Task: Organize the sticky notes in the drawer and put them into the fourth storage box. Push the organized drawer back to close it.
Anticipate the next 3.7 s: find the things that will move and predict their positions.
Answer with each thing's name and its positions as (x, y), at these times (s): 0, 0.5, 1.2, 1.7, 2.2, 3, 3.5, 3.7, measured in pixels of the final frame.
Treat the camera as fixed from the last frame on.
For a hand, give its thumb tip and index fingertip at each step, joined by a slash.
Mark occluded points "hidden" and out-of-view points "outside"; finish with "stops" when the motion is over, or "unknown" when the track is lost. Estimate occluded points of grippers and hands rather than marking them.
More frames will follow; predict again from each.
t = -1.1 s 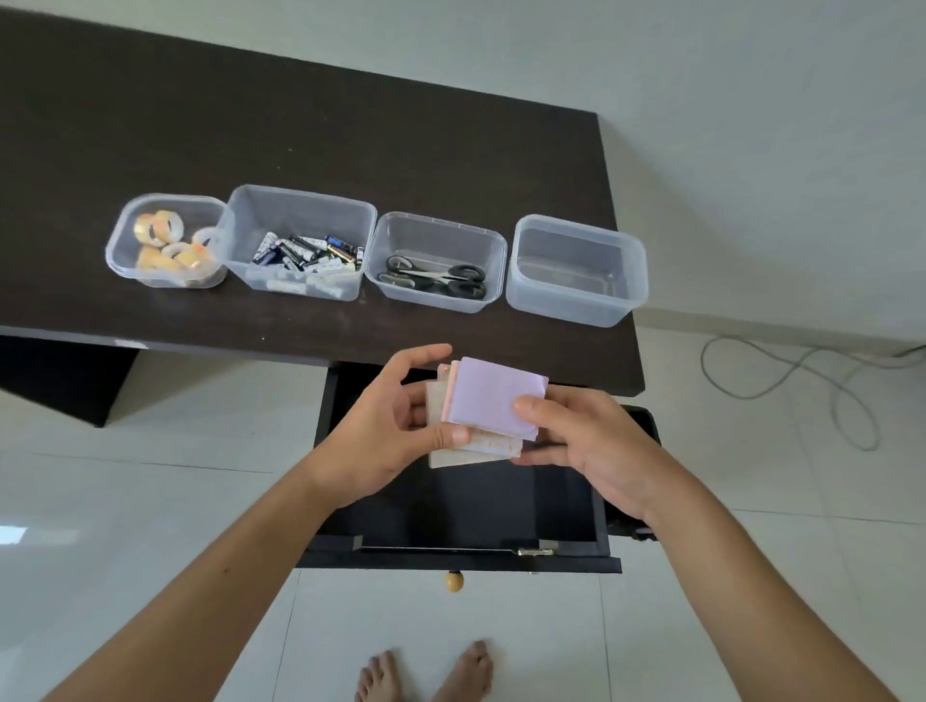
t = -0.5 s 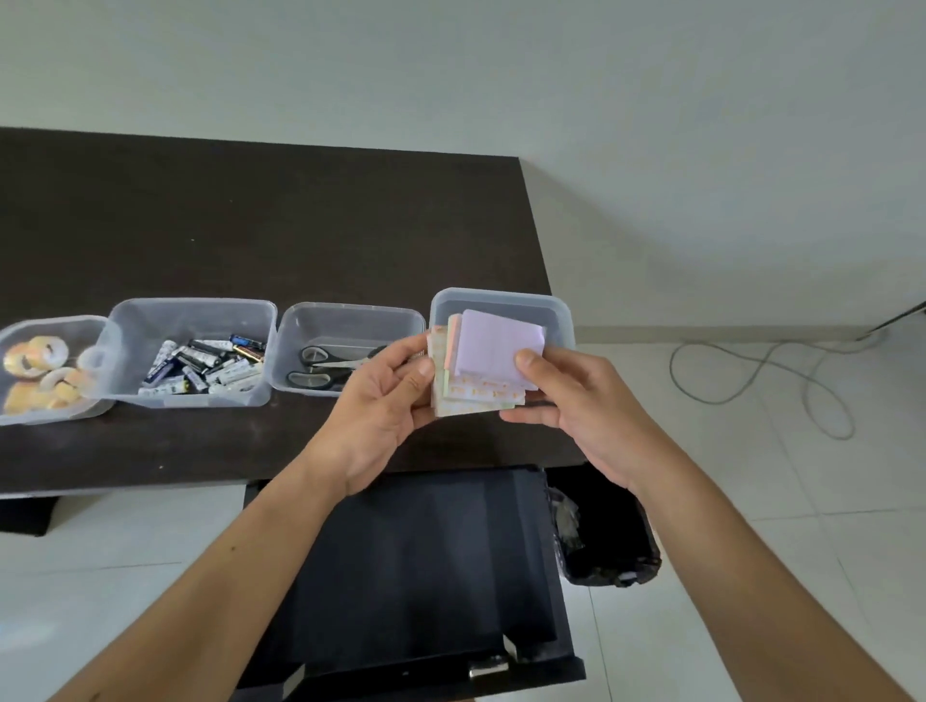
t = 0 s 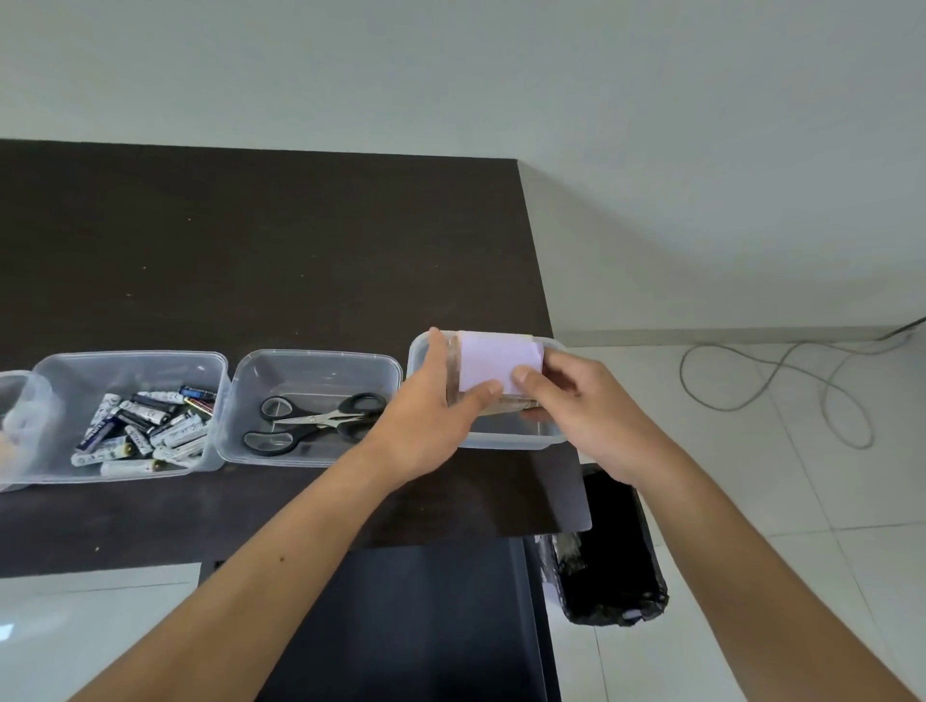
stack of pastel sticky notes: (495, 369) (485, 384) (474, 364) stops
black drawer with wooden knob: (412, 630) (412, 630) (412, 630) (412, 630) (412, 630) (389, 572) (382, 517) (385, 508)
left hand: (498, 379)/(460, 333) (483, 393)/(471, 370) (466, 369)/(455, 348) (472, 366)/(427, 321) (331, 676)/(324, 617) outside (309, 625)/(247, 530) (314, 590)/(261, 517)
right hand: (521, 366)/(505, 359) (496, 375)/(498, 359) (492, 356)/(493, 353) (499, 364)/(517, 330) (440, 657)/(451, 610) outside (409, 625)/(461, 521) (412, 580)/(462, 500)

